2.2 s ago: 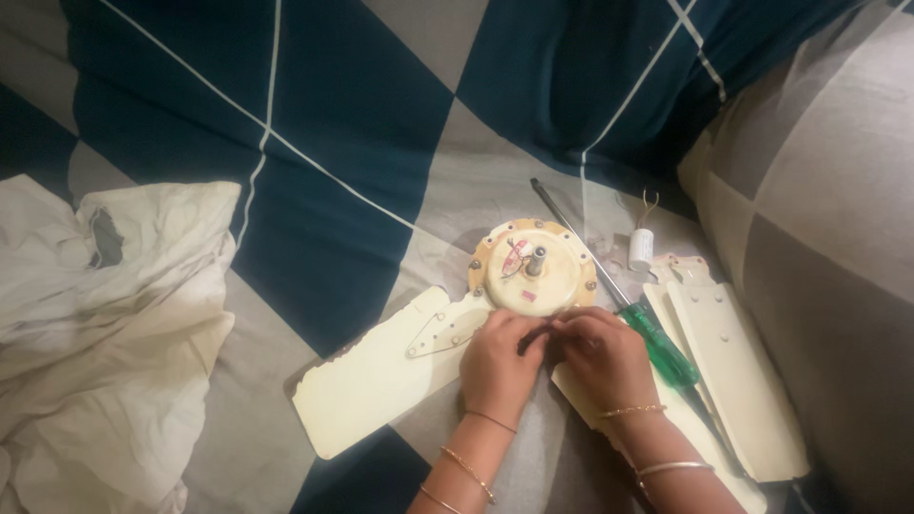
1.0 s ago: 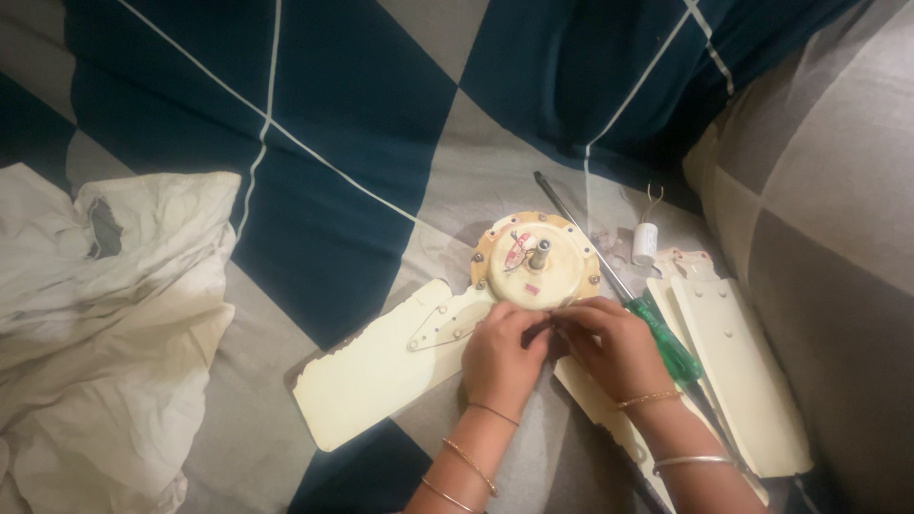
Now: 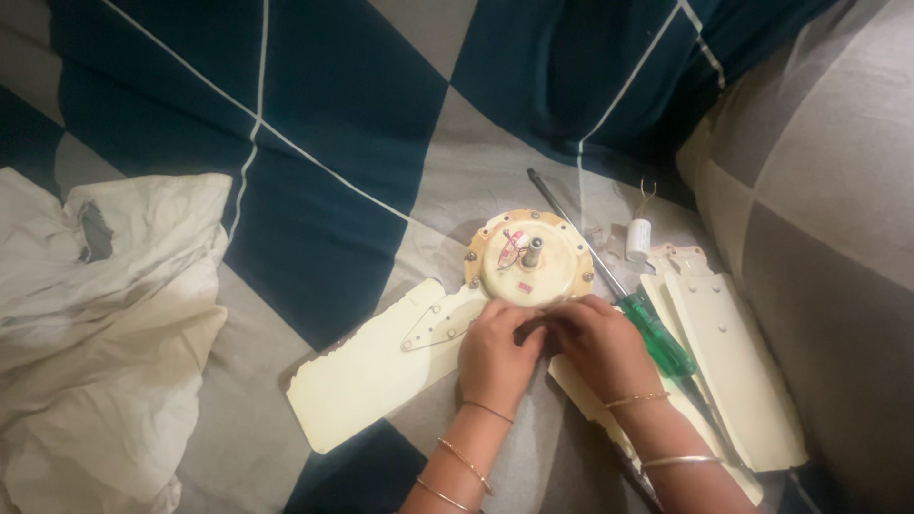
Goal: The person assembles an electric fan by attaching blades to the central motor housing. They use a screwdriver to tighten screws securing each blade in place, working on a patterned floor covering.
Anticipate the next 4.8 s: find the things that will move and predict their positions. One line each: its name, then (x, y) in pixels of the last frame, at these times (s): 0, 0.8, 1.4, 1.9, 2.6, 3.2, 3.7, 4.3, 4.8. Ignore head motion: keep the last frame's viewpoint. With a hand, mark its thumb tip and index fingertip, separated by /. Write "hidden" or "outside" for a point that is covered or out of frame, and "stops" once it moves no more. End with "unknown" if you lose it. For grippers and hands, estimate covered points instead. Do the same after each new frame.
right hand: (559, 326)/(551, 312) (557, 334)/(548, 314) (563, 338)/(551, 320) (556, 336)/(551, 320) (560, 329)/(554, 312) (561, 329)/(561, 316) (562, 329)/(556, 315) (561, 331)/(557, 318) (630, 319)/(637, 299)

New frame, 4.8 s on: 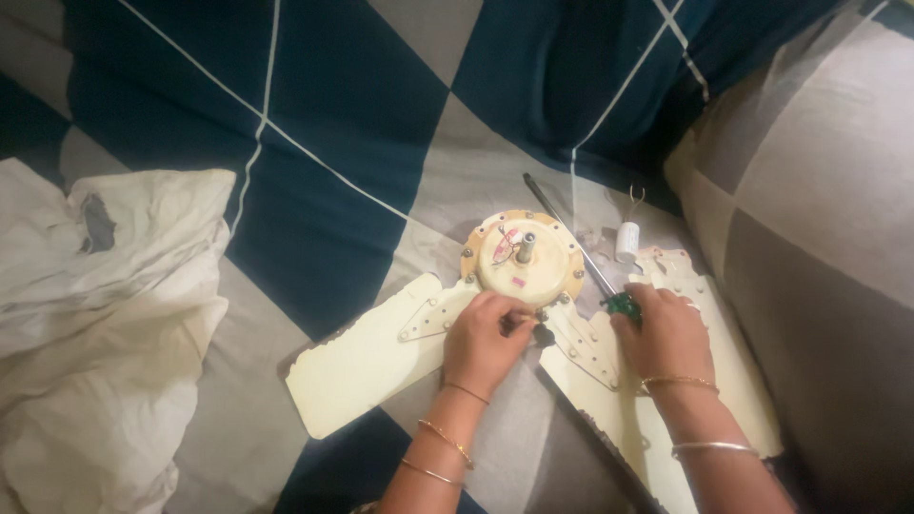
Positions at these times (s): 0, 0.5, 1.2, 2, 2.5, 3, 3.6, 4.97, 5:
long screwdriver with green handle: (600, 283) (603, 288) (625, 278) (738, 223) (643, 245) (657, 250) (793, 273) (733, 270) (733, 270)
left hand: (531, 325)/(526, 312) (549, 332)/(546, 316) (545, 323)/(544, 314) (541, 320)/(539, 312) (540, 322)/(540, 310) (536, 327)/(549, 318) (554, 323)/(547, 314) stops
right hand: (619, 319)/(626, 300) (631, 309)/(630, 303) (658, 289)/(662, 290) (764, 303)/(764, 260) (652, 317)/(661, 275) (678, 324)/(685, 282) outside/(878, 245) (854, 284)/(824, 255) (854, 284)/(824, 254)

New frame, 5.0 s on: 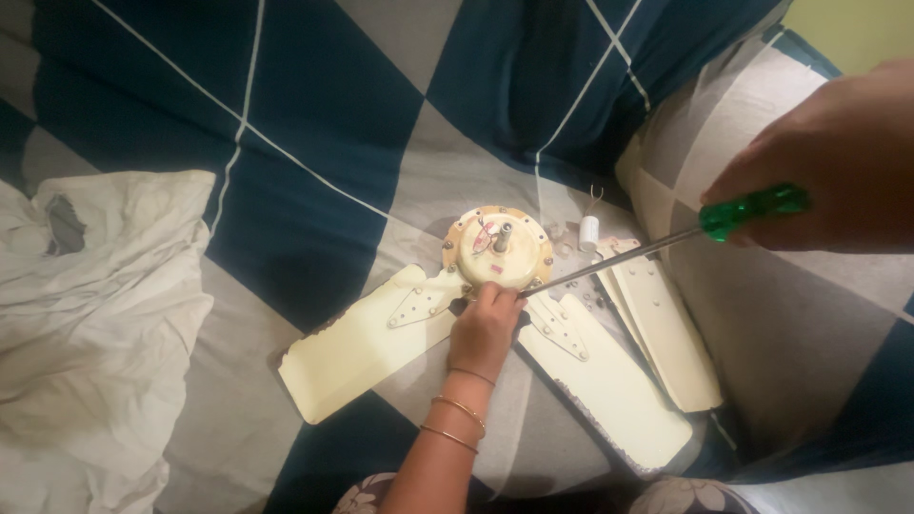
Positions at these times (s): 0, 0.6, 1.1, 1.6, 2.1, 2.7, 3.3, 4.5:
long screwdriver with green handle: (665, 241) (586, 195) (591, 211) (588, 223) (587, 232) (560, 253) (601, 230) (620, 250)
right hand: (747, 244)/(726, 226) (719, 54)/(675, 46) (700, 165)/(680, 151) (684, 202)/(693, 186) (641, 184)/(631, 176) (684, 196)/(664, 173) (616, 212)/(642, 195) (727, 236)/(699, 218)

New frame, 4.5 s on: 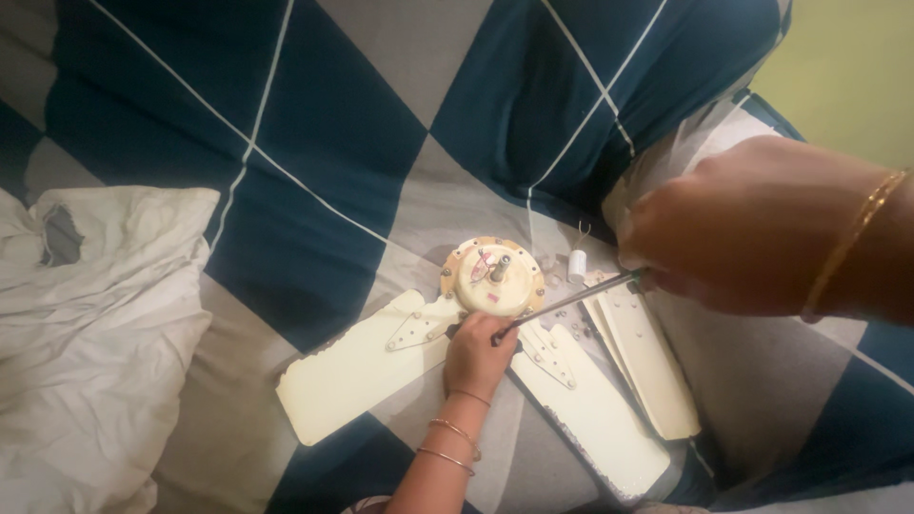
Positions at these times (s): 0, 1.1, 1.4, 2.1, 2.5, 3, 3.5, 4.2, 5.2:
long screwdriver with green handle: (607, 284) (586, 266) (550, 299) (572, 290) (610, 306) (598, 280) (603, 286) (608, 280) (588, 298)
left hand: (514, 331)/(510, 323) (514, 329)/(511, 319) (514, 332)/(511, 322) (510, 329)/(506, 320) (511, 329)/(508, 321) (514, 329)/(511, 321) (512, 329)/(510, 320) (516, 327)/(511, 319) (348, 377)/(336, 355)
right hand: (706, 277)/(681, 259) (650, 240)/(644, 219) (647, 271)/(639, 243) (658, 272)/(647, 240) (691, 310)/(690, 289) (715, 245)/(680, 227) (697, 283)/(659, 250) (656, 289)/(650, 263) (550, 281)/(542, 271)

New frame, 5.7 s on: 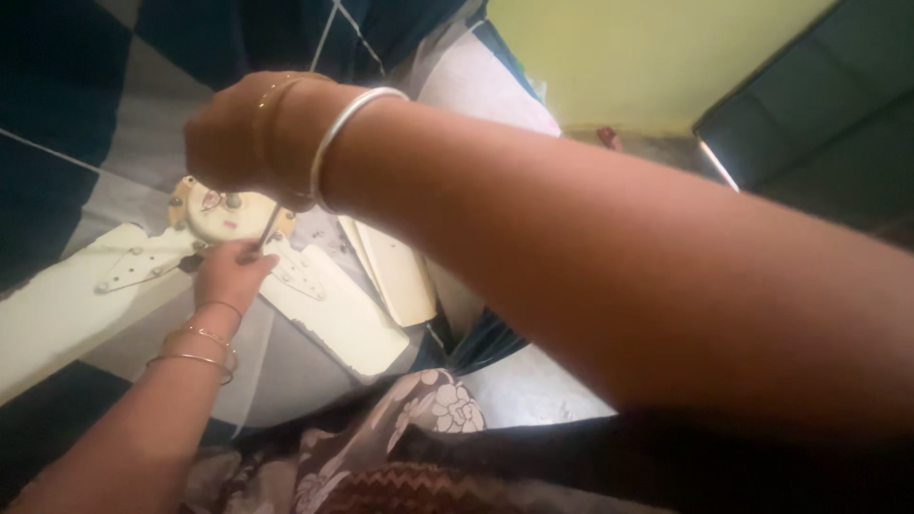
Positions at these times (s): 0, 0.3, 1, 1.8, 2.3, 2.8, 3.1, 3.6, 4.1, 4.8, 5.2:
long screwdriver with green handle: (271, 221) (273, 228) (191, 265) (199, 226) (222, 219) (222, 215) (215, 231) (208, 243) (218, 238) (193, 243) (217, 227)
left hand: (271, 265)/(257, 250) (264, 277)/(240, 258) (249, 279)/(241, 260) (287, 286)/(272, 264) (276, 275)/(269, 264) (275, 277)/(265, 260) (278, 272)/(267, 264) (279, 269)/(273, 265) (282, 272)/(272, 266) (282, 290)/(270, 265) (272, 280)/(269, 269)
right hand: (285, 195)/(264, 175) (295, 183)/(285, 168) (223, 242)/(224, 220) (254, 215)/(238, 194) (321, 176)/(302, 162) (286, 206)/(275, 182) (274, 202)/(268, 179) (267, 211)/(255, 190) (211, 199)/(223, 171) (293, 188)/(280, 175) (307, 219)/(298, 196)

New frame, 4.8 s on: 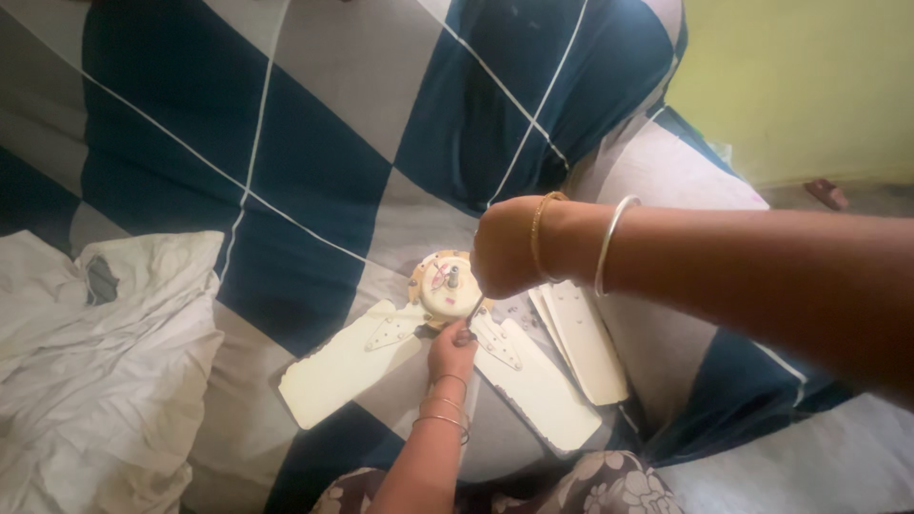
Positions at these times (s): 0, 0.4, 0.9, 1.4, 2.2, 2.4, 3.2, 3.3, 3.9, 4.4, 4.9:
long screwdriver with green handle: (477, 304) (491, 293) (527, 257) (509, 277) (504, 283) (507, 279) (505, 283) (503, 282) (498, 283) (495, 282) (483, 294)
right hand: (544, 267)/(533, 258) (553, 289)/(544, 272) (589, 248)/(600, 224) (585, 261)/(569, 240) (575, 269)/(565, 252) (579, 263)/(571, 247) (571, 276)/(563, 259) (571, 277)/(560, 258) (566, 278)/(557, 257) (562, 274)/(558, 255) (551, 279)/(542, 265)

